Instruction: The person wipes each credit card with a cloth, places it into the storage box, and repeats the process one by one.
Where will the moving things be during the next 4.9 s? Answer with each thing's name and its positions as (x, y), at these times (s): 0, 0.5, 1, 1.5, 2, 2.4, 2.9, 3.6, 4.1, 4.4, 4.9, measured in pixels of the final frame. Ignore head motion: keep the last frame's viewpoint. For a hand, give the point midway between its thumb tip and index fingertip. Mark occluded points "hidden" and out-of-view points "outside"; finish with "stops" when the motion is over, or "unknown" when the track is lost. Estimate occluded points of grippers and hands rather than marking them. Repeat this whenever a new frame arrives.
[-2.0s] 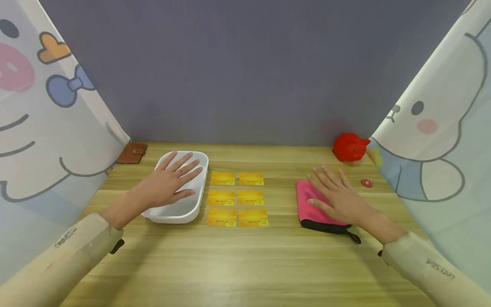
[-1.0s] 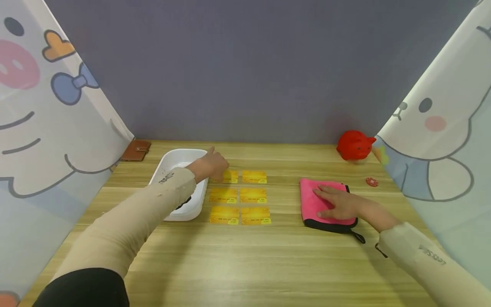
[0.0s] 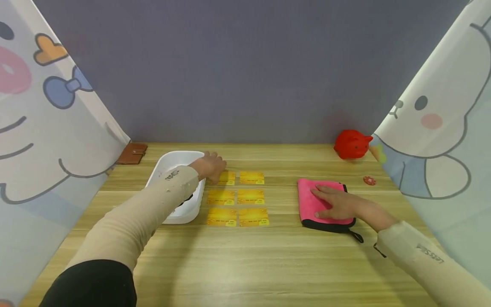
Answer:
pink cloth with black trim: (323, 205) (323, 205) (323, 205) (323, 205) (320, 204) (316, 186) (303, 152) (264, 154) (277, 152) (290, 146) (266, 155)
yellow credit card: (225, 177) (224, 178) (228, 174) (234, 162) (241, 163) (247, 159) (249, 157) (250, 157) (252, 157) (246, 151) (248, 153)
left hand: (215, 178) (218, 175) (217, 172) (224, 160) (232, 159) (237, 153) (238, 151) (246, 154) (243, 152) (235, 147) (246, 151)
right hand: (315, 206) (315, 206) (315, 205) (316, 206) (317, 198) (318, 181) (306, 153) (257, 159) (273, 154) (286, 144) (262, 157)

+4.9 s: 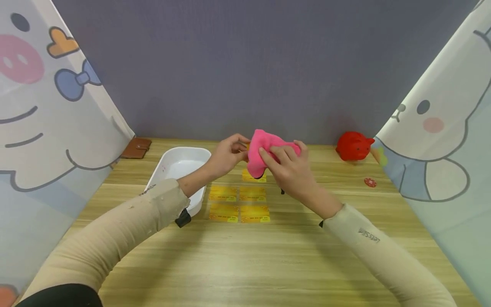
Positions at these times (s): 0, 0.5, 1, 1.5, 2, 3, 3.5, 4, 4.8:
pink cloth with black trim: (269, 152) (271, 151) (295, 150) (295, 149) (294, 150) (289, 144) (272, 149) (281, 149) (276, 144)
yellow credit card: (252, 150) (255, 154) (252, 150) (250, 143) (245, 158) (253, 151) (256, 151) (258, 152) (254, 144)
left hand: (250, 148) (250, 151) (241, 144) (239, 145) (242, 151) (244, 142) (254, 148) (251, 146) (247, 139)
right hand: (266, 154) (269, 154) (293, 149) (292, 148) (291, 150) (287, 145) (268, 151) (281, 147) (275, 145)

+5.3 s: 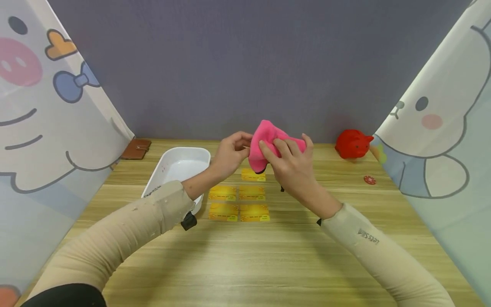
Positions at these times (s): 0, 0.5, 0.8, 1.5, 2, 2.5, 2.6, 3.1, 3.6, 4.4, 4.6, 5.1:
pink cloth with black trim: (271, 146) (278, 146) (292, 146) (296, 149) stops
yellow credit card: (253, 146) (254, 150) (231, 148) (187, 162) (193, 170) stops
yellow credit card: (253, 175) (253, 175) (253, 175) (253, 175) (253, 175) (253, 175) (253, 175) (253, 175) (253, 175) (255, 173) (256, 170) (261, 150)
left hand: (255, 144) (246, 144) (219, 141) (178, 152) (176, 150) (225, 146) (236, 150) (247, 173) (243, 177) (249, 172) (250, 168) (255, 144)
right hand: (267, 147) (277, 144) (292, 143) (297, 147) stops

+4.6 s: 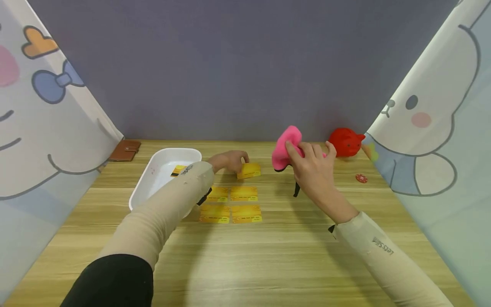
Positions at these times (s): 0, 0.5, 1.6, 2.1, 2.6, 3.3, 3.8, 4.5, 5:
pink cloth with black trim: (292, 150) (290, 148) (281, 145) (290, 144) (273, 144) (278, 146) (287, 145) stops
yellow credit card: (249, 171) (253, 151) (263, 150) (248, 141) (257, 144) (257, 149) (247, 146) (239, 153) (241, 156)
left hand: (243, 168) (247, 145) (263, 142) (241, 132) (256, 137) (254, 142) (237, 139) (231, 144) (238, 154)
right hand: (292, 148) (290, 147) (280, 144) (289, 144) (271, 145) (275, 144) (287, 143) stops

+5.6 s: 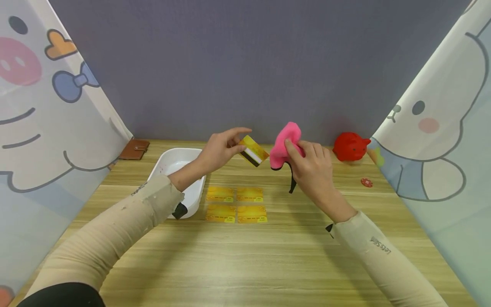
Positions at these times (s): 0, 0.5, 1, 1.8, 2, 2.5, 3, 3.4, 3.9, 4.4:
pink cloth with black trim: (290, 147) (289, 145) (278, 144) (280, 145) (288, 143) (279, 143) (271, 146) (276, 145) (283, 145) (290, 146)
yellow credit card: (253, 151) (256, 143) (259, 144) (257, 146) (253, 143) (255, 142) (257, 145) (259, 147) (254, 147) (227, 138)
left hand: (248, 141) (246, 135) (252, 140) (249, 142) (242, 139) (244, 138) (254, 144) (253, 143) (244, 142) (214, 130)
right hand: (288, 147) (289, 145) (277, 145) (279, 145) (289, 142) (278, 143) (267, 146) (273, 145) (283, 145) (291, 146)

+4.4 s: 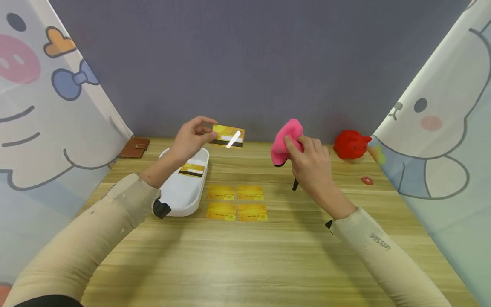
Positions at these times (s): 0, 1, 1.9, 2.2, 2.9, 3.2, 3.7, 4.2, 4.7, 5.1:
pink cloth with black trim: (291, 144) (290, 145) (288, 146) (289, 146) (288, 147) (288, 148) (287, 148) (289, 147) (279, 146) (271, 148)
yellow credit card: (227, 136) (190, 165) (188, 168) stops
yellow credit card: (221, 193) (221, 193) (221, 193) (221, 193) (221, 193) (221, 193) (221, 190) (228, 181) (243, 151) (251, 149)
left hand: (214, 128) (180, 156) (218, 170) (222, 189) (219, 193) (218, 191) (221, 191) (225, 180) (237, 146) (245, 145)
right hand: (292, 143) (291, 145) (289, 146) (289, 147) (287, 149) (287, 149) (287, 149) (288, 148) (280, 147) (271, 150)

